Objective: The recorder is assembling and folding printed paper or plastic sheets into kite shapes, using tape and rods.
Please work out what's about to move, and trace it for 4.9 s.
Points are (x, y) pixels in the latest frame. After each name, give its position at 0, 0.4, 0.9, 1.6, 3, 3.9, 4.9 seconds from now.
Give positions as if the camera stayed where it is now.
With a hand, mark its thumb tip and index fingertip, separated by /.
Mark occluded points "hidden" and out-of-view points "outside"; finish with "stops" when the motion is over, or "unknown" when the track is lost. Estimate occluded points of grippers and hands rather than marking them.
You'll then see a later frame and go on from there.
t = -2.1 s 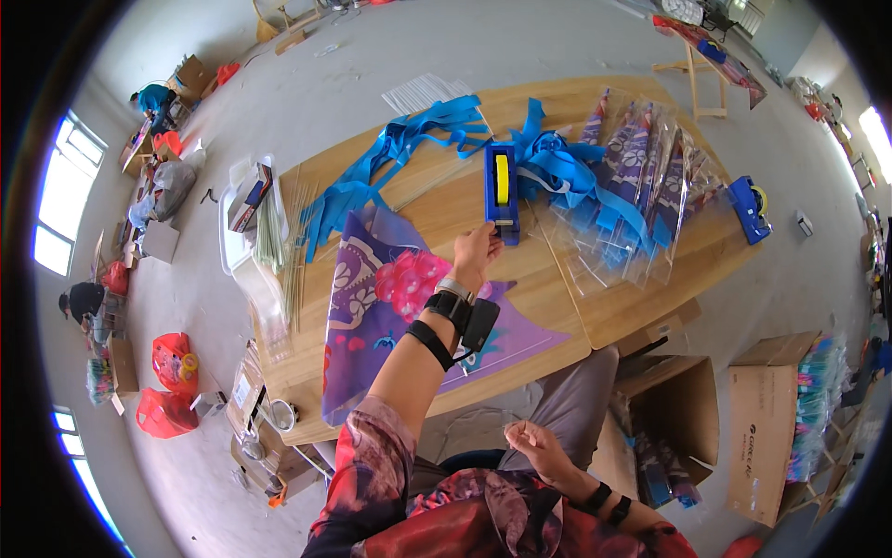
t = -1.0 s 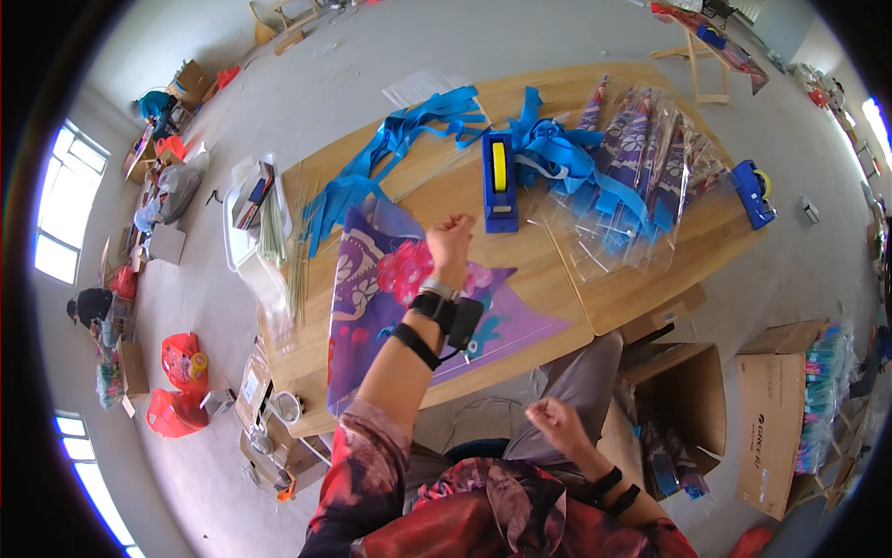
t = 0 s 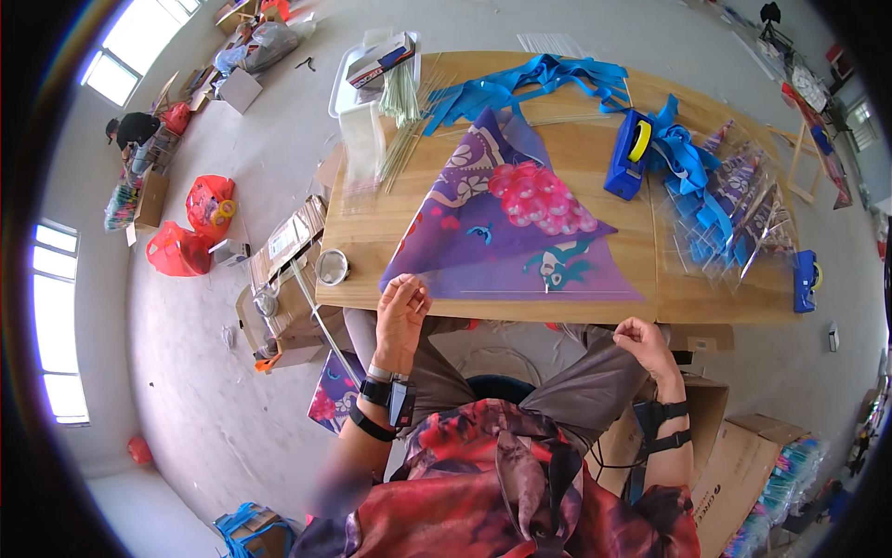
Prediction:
left hand: (410, 281)/(409, 279) (423, 293)/(422, 293) (443, 294)/(441, 292) (443, 290)/(441, 290) (445, 293)/(431, 286) (449, 293)/(435, 285) (451, 293)/(439, 281)
right hand: (616, 339)/(617, 335) (637, 315)/(634, 316) (635, 299)/(637, 298) (637, 295)/(639, 295) stops

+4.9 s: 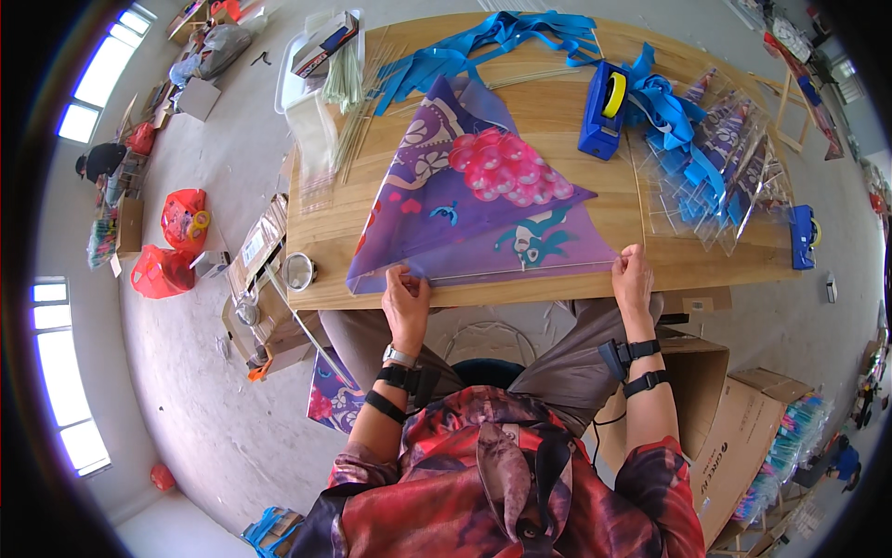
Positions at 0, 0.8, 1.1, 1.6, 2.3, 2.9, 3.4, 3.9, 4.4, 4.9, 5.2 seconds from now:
left hand: (423, 280)/(409, 269) (420, 283)/(406, 271) (438, 302)/(430, 268) unknown
right hand: (619, 258)/(626, 253) (618, 258)/(625, 254) (618, 258)/(625, 253) (619, 257)/(625, 253) (618, 261)/(622, 256) (635, 261)/(641, 253) (545, 289)/(535, 272) (542, 292)/(528, 272) (623, 286)/(612, 268) (594, 288)/(588, 267) (536, 299)/(528, 272)

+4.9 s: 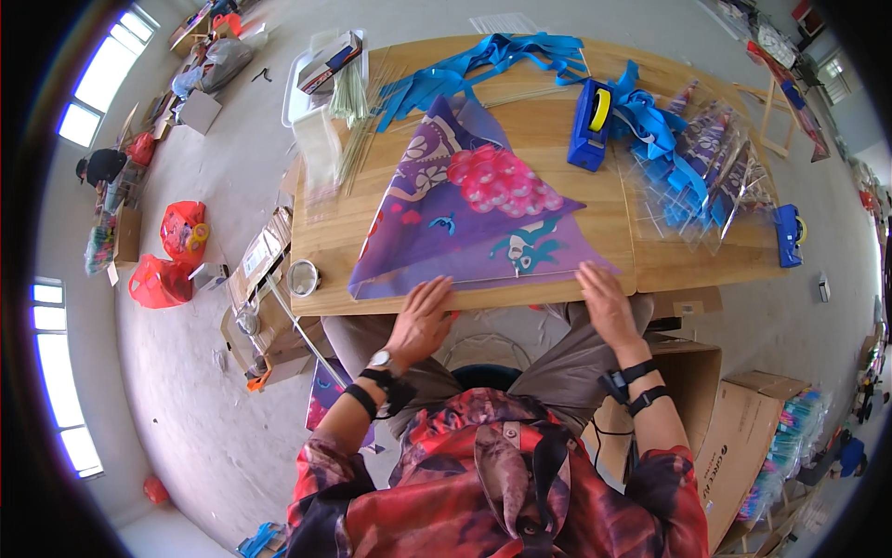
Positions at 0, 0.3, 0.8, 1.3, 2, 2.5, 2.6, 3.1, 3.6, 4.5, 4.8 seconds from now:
left hand: (448, 319)/(448, 290) (507, 313)/(513, 281) (433, 330)/(426, 289) (488, 289)/(483, 263) stops
right hand: (587, 293)/(580, 273) (531, 305)/(523, 279) (599, 302)/(609, 268) (614, 195)/(614, 189) (619, 268)/(631, 264) (611, 271)/(627, 267) (621, 269)/(632, 267) (606, 153)/(608, 152) (598, 145)/(599, 151) (597, 160)/(597, 165) (592, 155)/(595, 166)

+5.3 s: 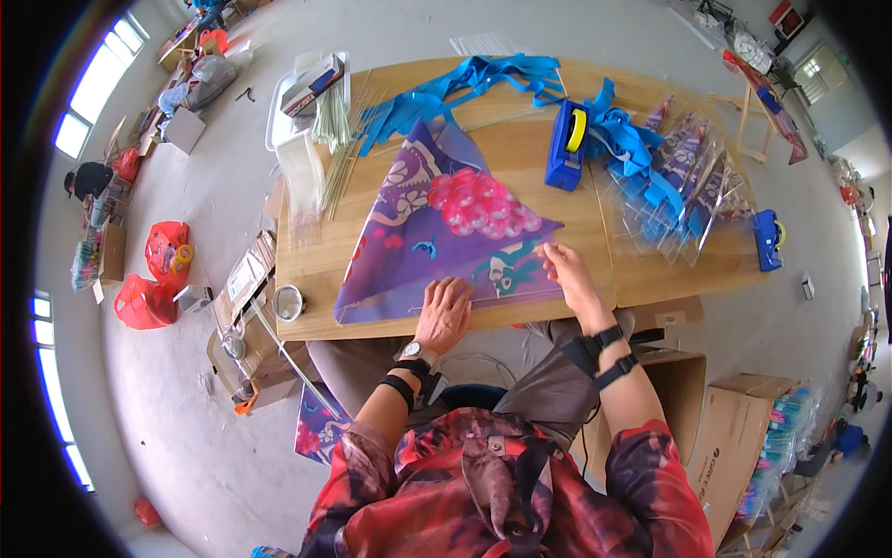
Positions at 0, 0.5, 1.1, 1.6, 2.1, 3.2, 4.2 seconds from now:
left hand: (468, 306)/(471, 286) (491, 334)/(502, 311) (492, 334)/(503, 311) (500, 330)/(510, 301) (503, 330)/(511, 300) (469, 311)/(466, 287) (471, 310)/(468, 287)
right hand: (544, 243)/(537, 251) (528, 286)/(514, 297) (525, 285)/(512, 296) (521, 288)/(513, 295) (509, 287)/(523, 277) (587, 163)/(587, 165) (581, 171)/(582, 174)

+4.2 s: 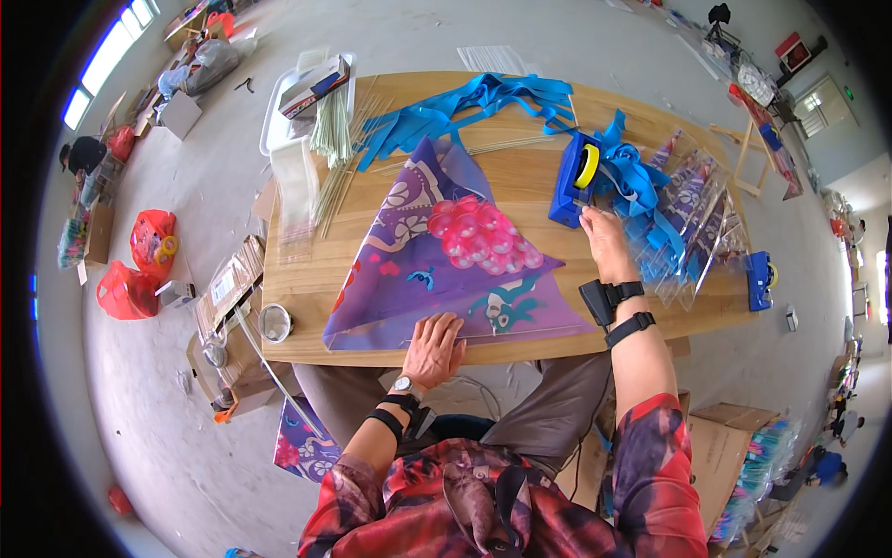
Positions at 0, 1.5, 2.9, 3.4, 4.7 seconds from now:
left hand: (458, 345)/(457, 322) (456, 367)/(470, 344) (467, 362)/(481, 340) (468, 359)/(480, 338) (415, 299)/(428, 268)
right hand: (577, 206)/(577, 210) (498, 323)/(485, 336) (482, 324)/(499, 314) (474, 317)/(495, 313) (502, 362)/(496, 354)

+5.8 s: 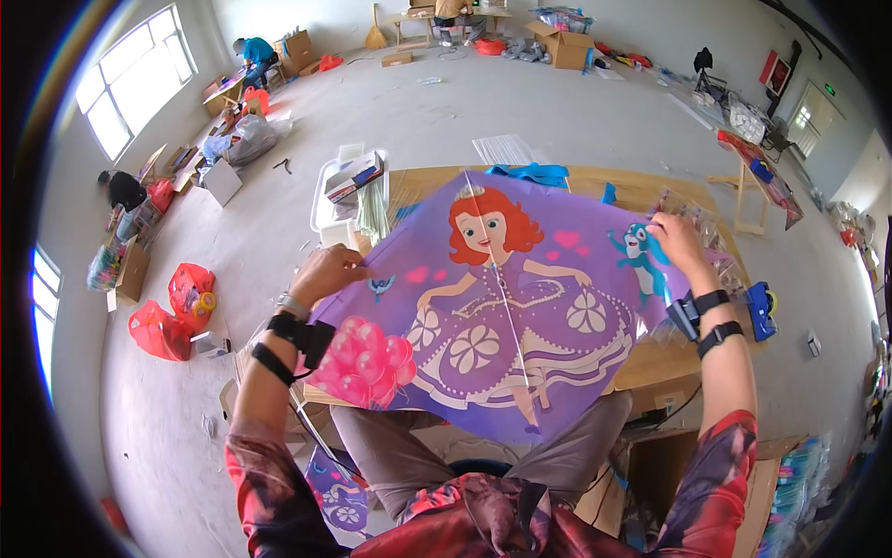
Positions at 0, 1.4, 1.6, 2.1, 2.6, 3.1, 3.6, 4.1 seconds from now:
purple princess-print kite sheet: (505, 304) (468, 325) (459, 321) (480, 317) (489, 290) (479, 301) (486, 300) (474, 310)
left hand: (369, 279)/(359, 274) (477, 375)/(476, 348) (461, 364)/(460, 343) (477, 365)/(473, 340) (520, 373)/(527, 344) (547, 382)/(552, 350) (560, 398)/(561, 364) (563, 399)/(565, 364)
right hand: (646, 230)/(653, 229) (528, 287)/(532, 285) (506, 322)/(509, 324) (595, 258)/(592, 256) (582, 211)/(581, 208) (528, 285)/(539, 284) (584, 246)/(586, 245) (507, 285)/(509, 295)

